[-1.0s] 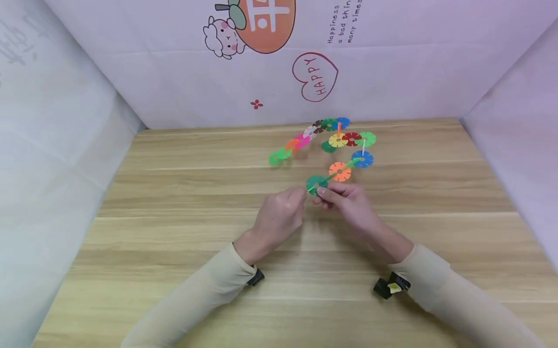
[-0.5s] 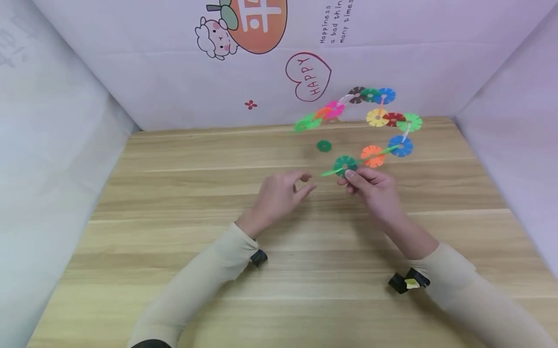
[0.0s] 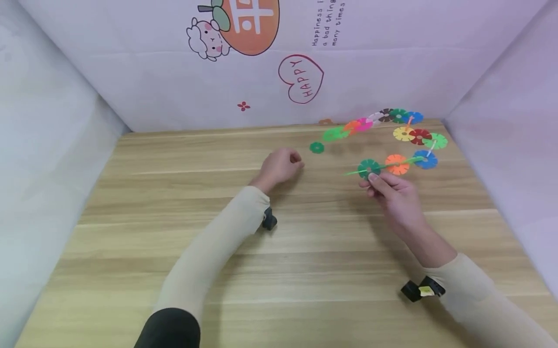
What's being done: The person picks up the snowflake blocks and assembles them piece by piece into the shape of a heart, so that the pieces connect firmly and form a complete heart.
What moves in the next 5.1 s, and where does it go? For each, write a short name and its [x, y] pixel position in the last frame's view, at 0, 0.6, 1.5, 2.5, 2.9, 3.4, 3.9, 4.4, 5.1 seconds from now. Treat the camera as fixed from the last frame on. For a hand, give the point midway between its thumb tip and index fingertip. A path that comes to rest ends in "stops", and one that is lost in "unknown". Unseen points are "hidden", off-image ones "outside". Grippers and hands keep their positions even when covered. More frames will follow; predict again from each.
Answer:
multicolored snowflake block assembly: [403, 134] [427, 136] [381, 138] [331, 144] [328, 143] [327, 142] [321, 144] [315, 147] [309, 136]
green snowflake block: [316, 148] [320, 147] [298, 178] [283, 199] [285, 201] [287, 202] [285, 204] [286, 199] [295, 193]
left hand: [308, 162] [322, 148] [302, 180] [289, 200] [291, 202] [293, 204] [292, 206] [292, 200] [302, 196]
right hand: [371, 179] [390, 178] [356, 181] [318, 192] [317, 196] [316, 196] [314, 199] [314, 189] [306, 197]

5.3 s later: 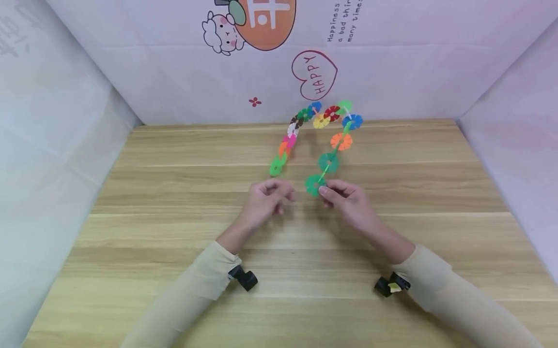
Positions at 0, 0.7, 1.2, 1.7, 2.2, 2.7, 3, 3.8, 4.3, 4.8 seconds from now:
multicolored snowflake block assembly: [321, 123] [316, 120] [305, 122] [300, 122] [297, 120] [289, 117] [286, 116] [297, 115] [301, 110] [297, 114]
green snowflake block: [316, 185] [329, 181] [325, 191] [313, 199] [305, 201] [301, 195] [299, 194] [299, 192] stops
left hand: [298, 186] [272, 167] [280, 180] [288, 180] [294, 182] [291, 181] [291, 180] [293, 179] [293, 173] [290, 174]
right hand: [325, 191] [337, 188] [333, 195] [323, 204] [315, 206] [310, 199] [308, 198] stops

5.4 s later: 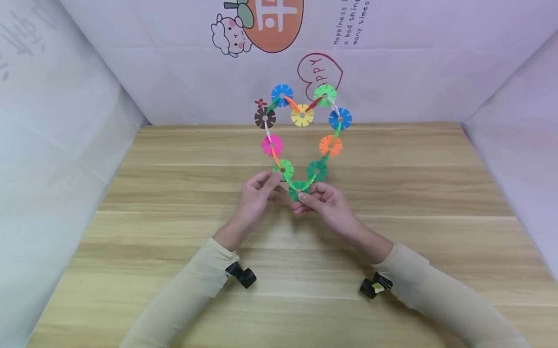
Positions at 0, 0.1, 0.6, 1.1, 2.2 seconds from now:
multicolored snowflake block assembly: [302, 117] [302, 117] [293, 122] [291, 127] [298, 155]
green snowflake block: [299, 191] [299, 191] [297, 194] [294, 196] [299, 210]
left hand: [288, 174] [282, 172] [279, 175] [277, 181] [284, 194]
right hand: [308, 198] [307, 199] [304, 201] [321, 177] [324, 195]

